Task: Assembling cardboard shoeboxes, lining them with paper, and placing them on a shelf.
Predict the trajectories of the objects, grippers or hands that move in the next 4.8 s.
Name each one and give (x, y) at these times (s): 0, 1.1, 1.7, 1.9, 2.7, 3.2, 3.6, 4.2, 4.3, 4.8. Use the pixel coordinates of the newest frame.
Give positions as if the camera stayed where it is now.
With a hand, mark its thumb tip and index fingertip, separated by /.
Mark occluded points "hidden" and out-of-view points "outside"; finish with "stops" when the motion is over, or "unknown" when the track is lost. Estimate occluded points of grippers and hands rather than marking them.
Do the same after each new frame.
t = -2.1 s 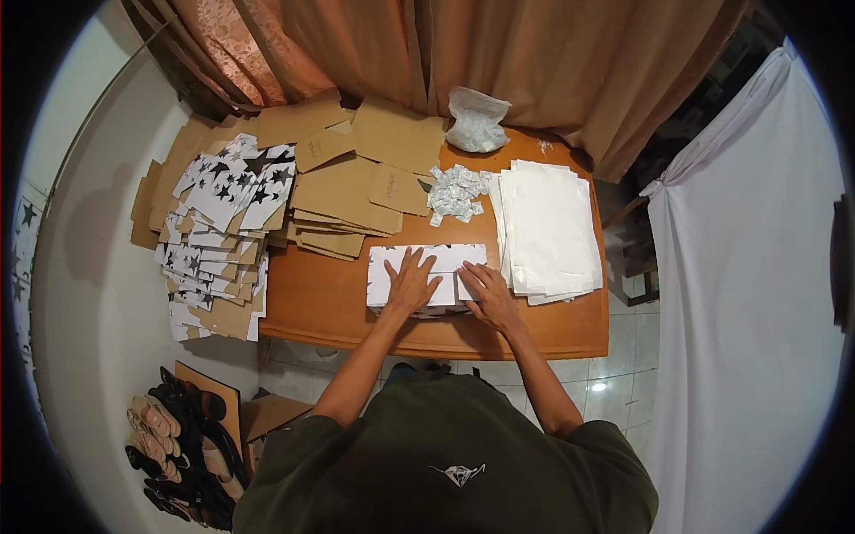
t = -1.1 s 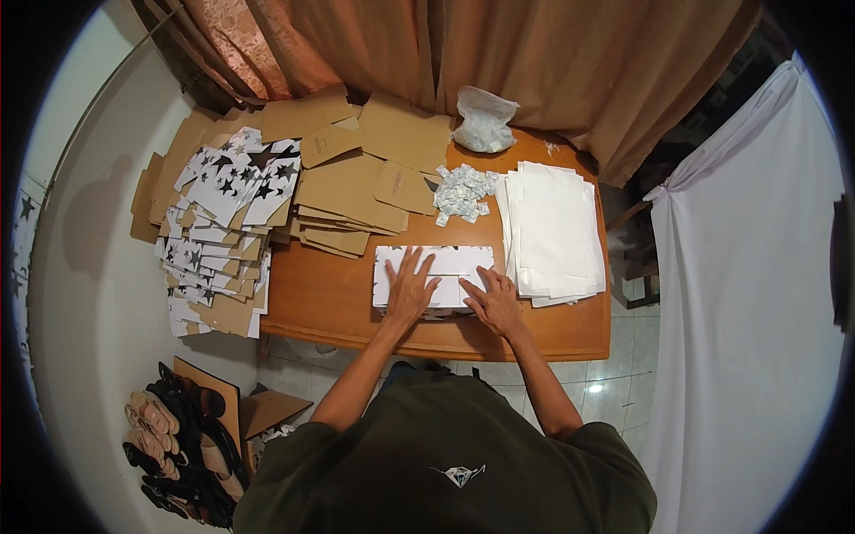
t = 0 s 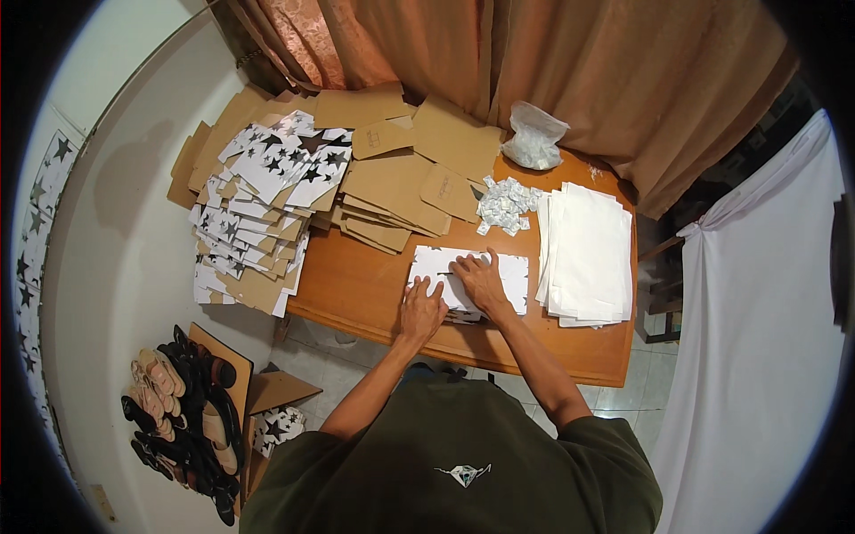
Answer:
white shoebox with black stars: (468, 283) (489, 233) (470, 273) (469, 277) (494, 279) (504, 277) (493, 276) (478, 276) (471, 272) (457, 266)
left hand: (441, 301)/(439, 283) (438, 269)/(407, 240) (418, 305)/(405, 286) (398, 281)/(393, 266) (460, 295)/(459, 291) (470, 264)/(451, 243) (426, 259)/(420, 249) (414, 289)/(415, 275) (412, 292)/(411, 276) (410, 301)/(400, 278)
right hand: (464, 273)/(454, 265) (565, 257)/(566, 253) (515, 307)/(527, 294) (525, 302)/(546, 290) (473, 326)/(521, 278) (542, 313)/(552, 301) (555, 265)/(560, 256) (529, 291)/(536, 284) (525, 289)/(531, 280) (495, 302)/(517, 273)

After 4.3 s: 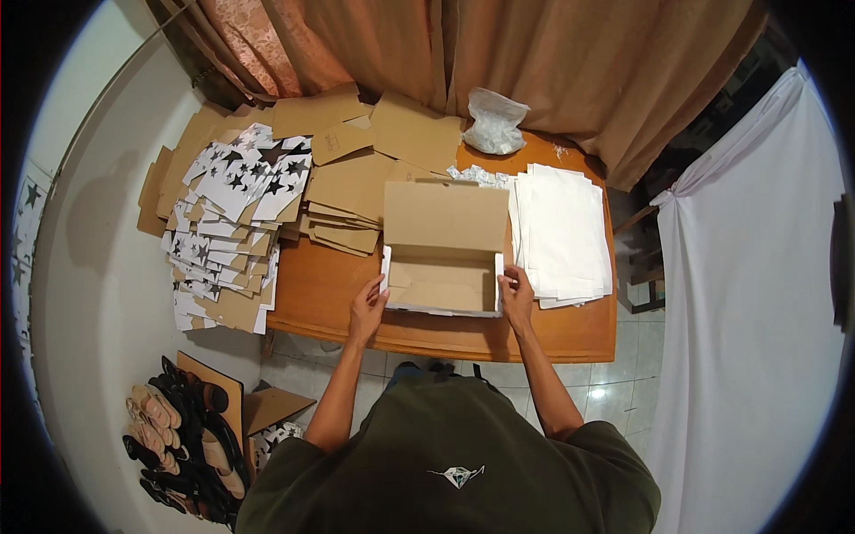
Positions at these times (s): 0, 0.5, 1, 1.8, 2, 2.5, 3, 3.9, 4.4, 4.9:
white lining paper sheet: (565, 232) (565, 232) (565, 232) (565, 232) (565, 232) (562, 225) (600, 171) (432, 256) (429, 262) (429, 280)
left hand: (387, 292)/(384, 276) (387, 301)/(374, 279) (391, 300)/(376, 274) (522, 276)/(515, 255) (537, 275)/(536, 261) (537, 274)/(541, 266) (567, 167)/(564, 165) (367, 276)/(363, 280) (397, 267)/(401, 254) (407, 300)/(418, 267)
right hand: (500, 274)/(506, 265) (471, 292)/(491, 259) (480, 287)/(506, 260) (567, 295)/(586, 282) (568, 287)/(580, 265) (564, 281)/(564, 268) (606, 219)/(618, 207) (500, 262)/(503, 262) (469, 266)/(462, 246) (454, 294)/(442, 261)

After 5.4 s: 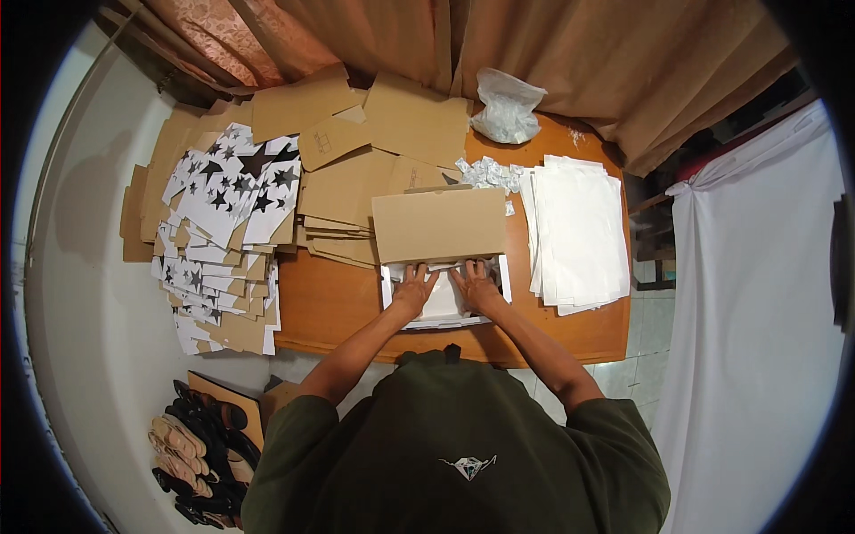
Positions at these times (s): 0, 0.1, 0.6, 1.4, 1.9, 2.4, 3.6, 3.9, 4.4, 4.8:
white shoebox with black stars: (442, 262) (442, 262) (442, 262) (442, 262) (442, 262) (442, 262) (447, 328) (446, 327) (445, 319) (446, 319)
small white silica gel packet: hidden hidden hidden hidden (517, 180) (479, 244) hidden hidden hidden hidden
left hand: (417, 310)/(437, 270) (416, 311)/(438, 269) (436, 297)/(439, 275) (498, 184)/(498, 177) (510, 187)/(509, 179) (476, 241)/(471, 237) (432, 261)/(432, 249) (433, 310)/(437, 295) (431, 317)/(439, 306) (436, 323)/(440, 309)
right hand: (462, 310)/(453, 267) (463, 310)/(453, 267) (461, 287)/(460, 269) (514, 196)/(516, 189) (519, 183)/(520, 183) (479, 249)/(480, 242) (468, 256)/(463, 247) (464, 307)/(462, 296) (465, 316)/(458, 308) (458, 325)/(458, 310)

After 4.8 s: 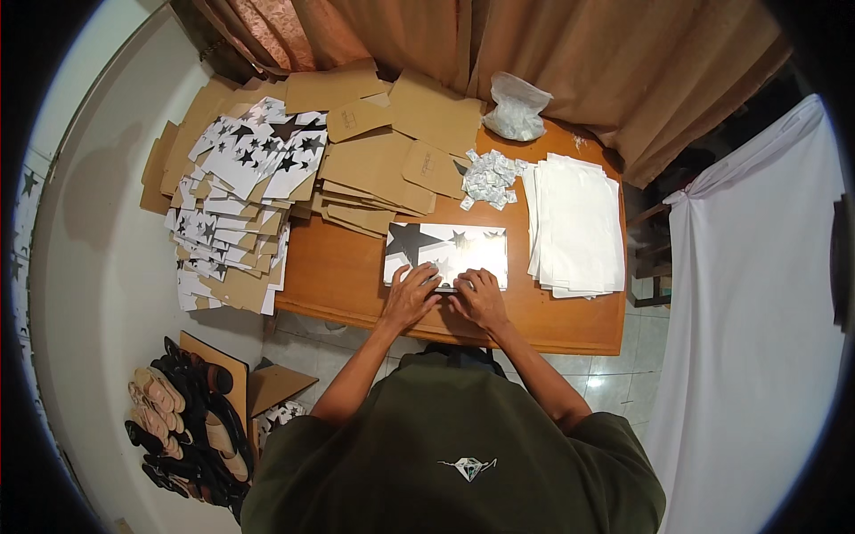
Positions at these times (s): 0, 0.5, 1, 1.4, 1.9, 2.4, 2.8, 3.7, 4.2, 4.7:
white shoebox with black stars: (446, 258) (446, 257) (445, 256) (445, 254) (439, 264) (431, 315) (327, 321) hidden hidden hidden
left hand: (434, 294)/(440, 280) (436, 290)/(439, 282) (436, 296)/(436, 280) (472, 300)/(467, 275) (504, 311)/(456, 301) (464, 350)/(433, 348) (373, 369)/(325, 368) unknown
right hand: (456, 298)/(457, 282) (459, 296)/(454, 283) (455, 296)/(452, 280) (492, 237)/(496, 217) (489, 263)/(482, 234) (476, 316)/(462, 280) (394, 318)/(369, 275) unknown

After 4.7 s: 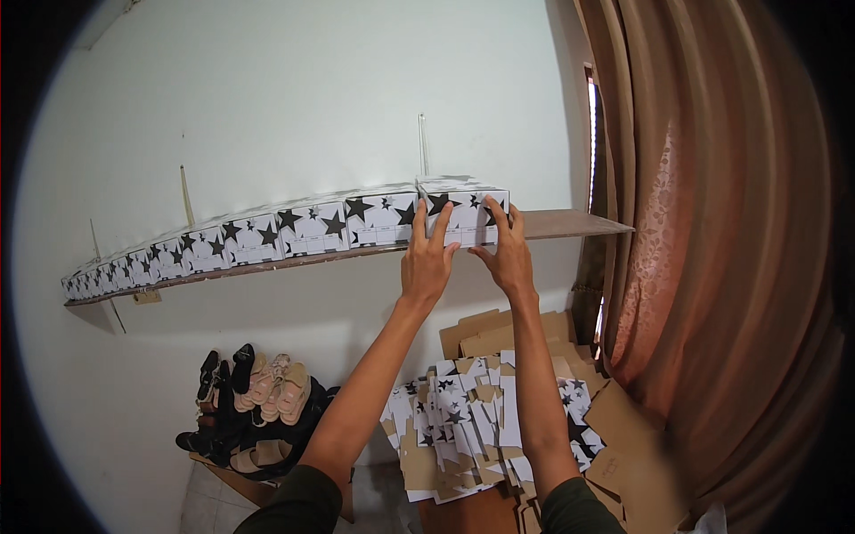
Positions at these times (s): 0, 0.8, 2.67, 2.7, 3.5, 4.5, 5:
star-patterned shoebox blank with flaps: (568, 414) (568, 414) (545, 415) (546, 415) (559, 404) outside outside
left hand: (457, 243)/(448, 203) (439, 255)/(437, 230) (492, 450)/(511, 443) (492, 450)/(510, 444) (523, 418)/(529, 408) outside outside
right hand: (474, 250)/(492, 197) (461, 247)/(474, 220) (505, 463)/(528, 442) (505, 463)/(527, 443) (577, 453)/(583, 446) outside outside

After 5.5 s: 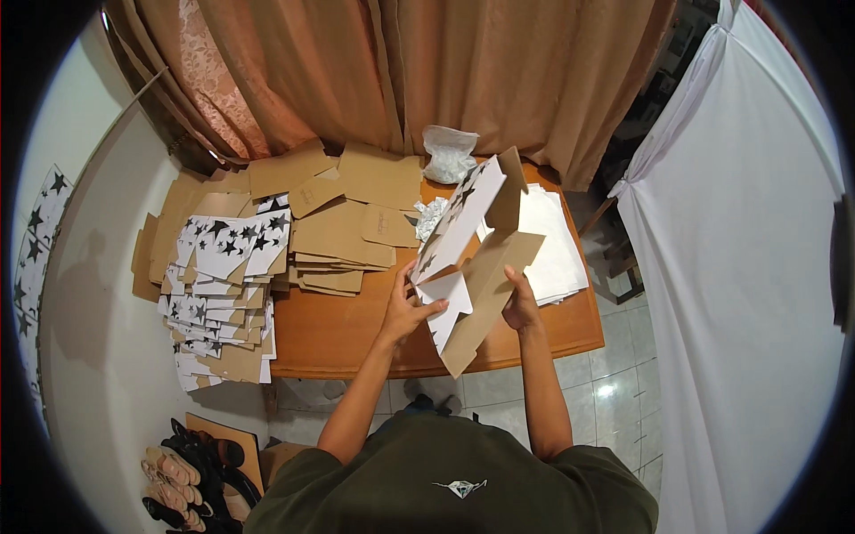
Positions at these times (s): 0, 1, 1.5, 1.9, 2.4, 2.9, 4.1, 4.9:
star-patterned shoebox blank with flaps: (474, 263) (440, 282) (443, 289) (441, 290) (438, 294) (437, 295) (438, 290) (433, 276)
left hand: (445, 305)/(417, 261) (412, 299)/(390, 277) (425, 324)/(410, 284) (425, 323)/(420, 283) (439, 324)/(426, 295) (429, 320)/(421, 296) (458, 328)/(452, 305) (447, 321)/(443, 311)
right hand: (516, 266)/(493, 256) (471, 266)/(480, 269) (454, 274)/(471, 257) (462, 286)/(469, 255) (442, 291)/(452, 265) (436, 295)/(450, 268) (467, 281)/(466, 269) (464, 265)/(458, 254)

